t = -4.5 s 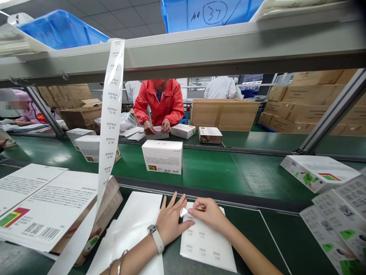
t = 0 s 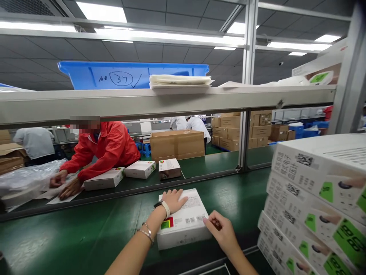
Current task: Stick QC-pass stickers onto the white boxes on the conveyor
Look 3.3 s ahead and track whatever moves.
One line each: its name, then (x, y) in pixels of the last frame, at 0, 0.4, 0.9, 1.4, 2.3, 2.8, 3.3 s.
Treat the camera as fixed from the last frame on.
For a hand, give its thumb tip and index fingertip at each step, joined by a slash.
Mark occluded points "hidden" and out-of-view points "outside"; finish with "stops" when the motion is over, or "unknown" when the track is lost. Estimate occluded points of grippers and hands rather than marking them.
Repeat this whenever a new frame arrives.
white product box: (183, 219) (166, 226) (147, 235) (127, 240) (85, 272) (95, 243) outside
small clear QC-pass sticker: (201, 220) (177, 236) (161, 239) hidden hidden hidden hidden
left hand: (188, 197)/(182, 190) (174, 222)/(175, 209) (160, 239)/(160, 218) (147, 242)/(148, 220) (90, 244)/(101, 235) (91, 243)/(91, 216) (70, 234)/(66, 219)
right hand: (204, 221)/(212, 230) (181, 233)/(190, 232) (165, 238)/(174, 237) (155, 257)/(153, 234) (148, 223)/(149, 225) (148, 229)/(157, 209) unknown

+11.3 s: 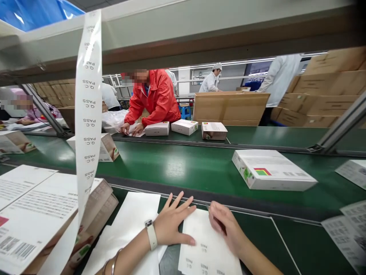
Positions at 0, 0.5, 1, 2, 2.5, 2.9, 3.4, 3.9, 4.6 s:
white product box: (272, 170) (272, 170) (253, 164) (229, 166) (216, 165) (203, 165) (193, 165) (189, 152) (176, 146)
small clear QC-pass sticker: hidden (209, 206) (281, 167) (228, 181) (224, 177) hidden hidden hidden hidden
left hand: (196, 247)/(198, 207) (194, 237)/(197, 203) (255, 147)/(241, 140) (227, 175)/(226, 163) (216, 177)/(214, 163) (210, 181)/(212, 167) (179, 161)/(179, 156) (178, 159)/(163, 142) (209, 230)/(220, 218)
right hand: (210, 205)/(216, 220) (212, 203)/(217, 212) (287, 166)/(288, 177) (232, 178)/(242, 181) (227, 176)/(228, 171) (209, 183)/(208, 174) (209, 162)/(207, 167) (219, 174)/(214, 170) (207, 250)/(216, 251)

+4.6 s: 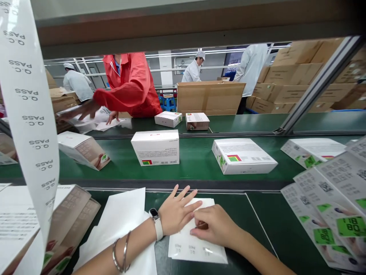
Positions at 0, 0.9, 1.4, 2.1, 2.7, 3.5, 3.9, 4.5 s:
white product box: (243, 156) (229, 149) (221, 150) (204, 154) (195, 151) (167, 153) stops
white product box: (312, 152) (312, 152) (312, 152) (312, 152) (312, 152) (312, 152) (312, 152) (232, 156)
small clear QC-pass sticker: hidden (232, 159) (225, 154) hidden hidden hidden hidden hidden
small clear QC-pass sticker: hidden hidden hidden hidden hidden hidden (232, 173) (238, 160)
left hand: (194, 215)/(203, 202) (223, 168)/(231, 157) (210, 169)/(220, 161) (186, 148)/(178, 141) (175, 152)/(172, 142) (183, 262)/(190, 211) (200, 215)/(205, 187) (232, 145)/(222, 138)
right hand: (193, 233)/(201, 232) (236, 158)/(241, 158) (228, 154)/(234, 154) (214, 149)/(211, 154) (228, 162)/(220, 162) (181, 232)/(184, 228) (237, 170)/(244, 174) (243, 159)/(249, 163)

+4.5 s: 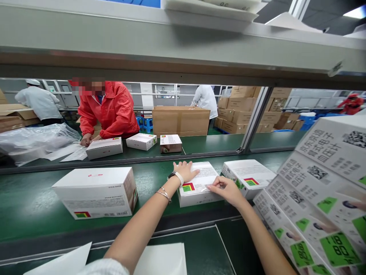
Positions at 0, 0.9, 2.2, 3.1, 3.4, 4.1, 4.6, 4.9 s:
white product box: (199, 183) (184, 185) (144, 179) (115, 181) stops
white product box: (249, 176) (249, 176) (249, 176) (249, 176) (249, 176) (175, 185) (162, 190) (155, 190)
small clear QC-pass sticker: (205, 188) (193, 183) hidden hidden hidden hidden hidden hidden
small clear QC-pass sticker: hidden hidden hidden hidden (191, 208) (182, 192) hidden hidden
left hand: (200, 170)/(192, 162) (187, 193)/(187, 177) (133, 178)/(131, 163) outside/(172, 261) (166, 256)/(176, 230) (169, 213)/(179, 199) (146, 208)/(156, 202) (141, 181)/(134, 172)
right hand: (209, 186)/(215, 190) (194, 180)/(200, 181) (181, 189)/(178, 186) outside (194, 212)/(202, 209) (186, 191)/(193, 189) (186, 174)/(187, 180) (172, 177)/(171, 181)

